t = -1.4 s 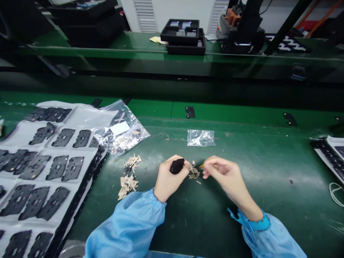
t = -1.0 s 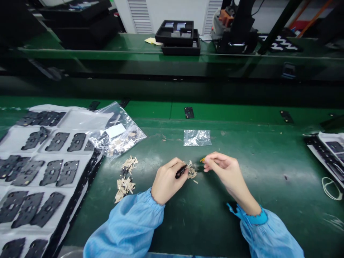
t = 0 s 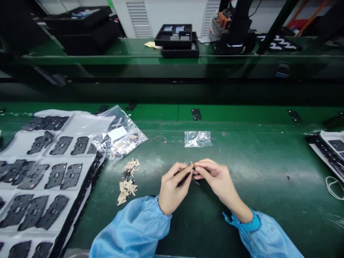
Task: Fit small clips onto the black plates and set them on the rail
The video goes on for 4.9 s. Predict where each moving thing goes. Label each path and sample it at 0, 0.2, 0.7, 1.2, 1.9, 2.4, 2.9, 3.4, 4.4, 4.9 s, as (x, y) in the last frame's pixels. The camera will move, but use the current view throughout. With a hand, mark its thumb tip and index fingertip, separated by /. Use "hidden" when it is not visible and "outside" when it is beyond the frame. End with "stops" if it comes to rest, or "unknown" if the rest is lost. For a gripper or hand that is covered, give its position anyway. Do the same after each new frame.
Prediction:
black plastic plate: (184, 178) (175, 169) (179, 169) (177, 158) (180, 159) (181, 160) (182, 161) (184, 164) (182, 165) (187, 173)
left hand: (191, 173)/(197, 165) (189, 166)/(192, 165) (190, 168)/(193, 167) (180, 158)/(179, 150) (184, 161)/(182, 152) (185, 161)/(183, 152) (186, 162)/(184, 154) (187, 164)/(187, 156) (184, 162)/(183, 159) (189, 169)/(191, 167)

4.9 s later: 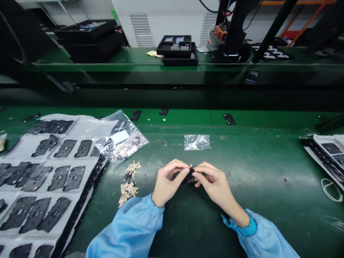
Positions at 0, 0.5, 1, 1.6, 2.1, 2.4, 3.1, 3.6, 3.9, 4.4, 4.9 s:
black plastic plate: (187, 173) (190, 174) (194, 175) (203, 119) (203, 116) stops
black plastic plate: (164, 112) (164, 112) (164, 112) (164, 112) (172, 110) (163, 121) (123, 167) (130, 164) (125, 164) (121, 179) (100, 188)
left hand: (189, 171)/(190, 169) (190, 175)/(194, 174) (190, 178)/(198, 172) (186, 172)/(191, 158) (180, 169)/(188, 161) (175, 168)/(182, 160) (139, 155)/(152, 148) (142, 165)/(138, 162) (140, 163)/(137, 164) (139, 171)/(139, 177) (119, 174)/(122, 178)
right hand: (195, 174)/(189, 172) (203, 176)/(191, 174) (200, 176)/(190, 175) (208, 122)/(204, 123) (182, 109)/(186, 112) (171, 111)/(174, 108) (171, 162)/(177, 145) (193, 166)/(192, 166) (194, 166)/(193, 166) (149, 183)/(151, 178) (136, 179)/(136, 186)

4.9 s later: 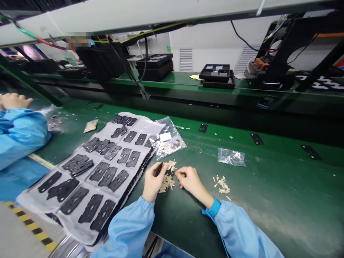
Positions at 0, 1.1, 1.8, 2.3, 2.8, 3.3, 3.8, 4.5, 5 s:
black plastic plate: (158, 170) (215, 177) (221, 180) (219, 180) (216, 175) (220, 178) (216, 179) (219, 180) (216, 177)
small clip with yellow film: (175, 171) (228, 176) (230, 179) (228, 178) (225, 177) (230, 180) (226, 179) (234, 176) (228, 174)
left hand: (169, 164)/(168, 169) (228, 177)/(226, 182) (229, 183)/(228, 188) (227, 184)/(228, 188) (225, 176)/(225, 180) (230, 182)/(229, 185) (223, 181)/(224, 184) (226, 178)/(227, 180) (226, 178)/(228, 176)
right hand: (175, 174)/(175, 180) (231, 176)/(229, 175) (234, 182)/(231, 185) (232, 183)/(229, 185) (238, 188)/(225, 184) (233, 180)/(231, 182) (231, 182)/(229, 183) (238, 177)/(236, 180) (234, 179)/(229, 178)

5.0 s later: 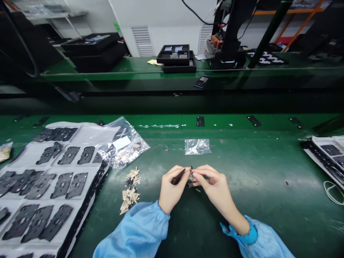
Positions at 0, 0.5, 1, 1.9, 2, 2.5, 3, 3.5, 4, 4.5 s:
black plastic plate: (178, 177) (180, 174) (175, 162) (179, 164) (180, 164) (182, 166) (184, 169) stops
left hand: (190, 173)/(193, 170) (192, 174)/(194, 175) (178, 163)/(178, 159) (182, 165)/(181, 158) (182, 166)/(181, 157) (184, 167)/(184, 160) (187, 170)/(187, 162) stops

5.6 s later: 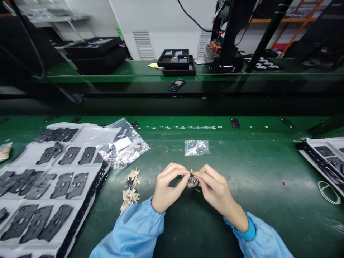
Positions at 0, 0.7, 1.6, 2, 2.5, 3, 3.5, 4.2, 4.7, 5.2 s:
black plastic plate: (188, 176) (189, 158) (208, 121) stops
black plastic plate: (69, 155) (69, 155) (69, 155) (62, 155) (143, 177) (179, 188) (183, 201) (126, 174) (116, 179) (112, 188)
left hand: (188, 176)/(192, 175) (192, 182)/(192, 163) (101, 172)/(106, 167) (68, 150)/(63, 150) (128, 180)/(141, 175) (165, 193)/(170, 175) (193, 202)/(197, 212) (137, 172)/(131, 175) (129, 178)/(127, 173) (123, 183)/(124, 183)
right hand: (199, 177)/(189, 175) (197, 158)/(193, 155) (207, 141)/(205, 139) (216, 153)/(212, 149) (194, 173)/(189, 170) (189, 184)/(185, 181) (189, 190)/(179, 185) (191, 180)/(185, 180) (190, 180)/(184, 181) (134, 185)/(128, 185)

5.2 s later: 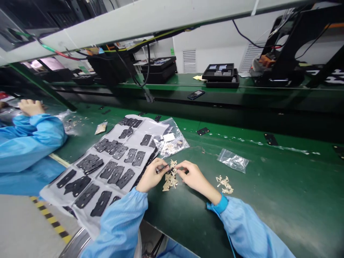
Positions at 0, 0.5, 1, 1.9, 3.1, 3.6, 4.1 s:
black plastic plate: (161, 168) (159, 168) (172, 175) (231, 174) (221, 171) (221, 172) (224, 175)
small clip with yellow film: hidden (171, 166) (191, 170) (234, 177) (226, 177) (227, 178) (230, 180)
left hand: (170, 167)/(168, 168) (169, 167)/(171, 169) (183, 172)/(184, 174) (233, 179)/(232, 182) (224, 179)/(225, 180) (225, 179)/(226, 180) (230, 180)/(230, 183)
right hand: (178, 171)/(174, 170) (173, 169)/(171, 169) (194, 170)/(193, 168) (239, 179)/(239, 180) (243, 190)/(227, 181) (235, 188)/(229, 183) (234, 180)/(232, 182)

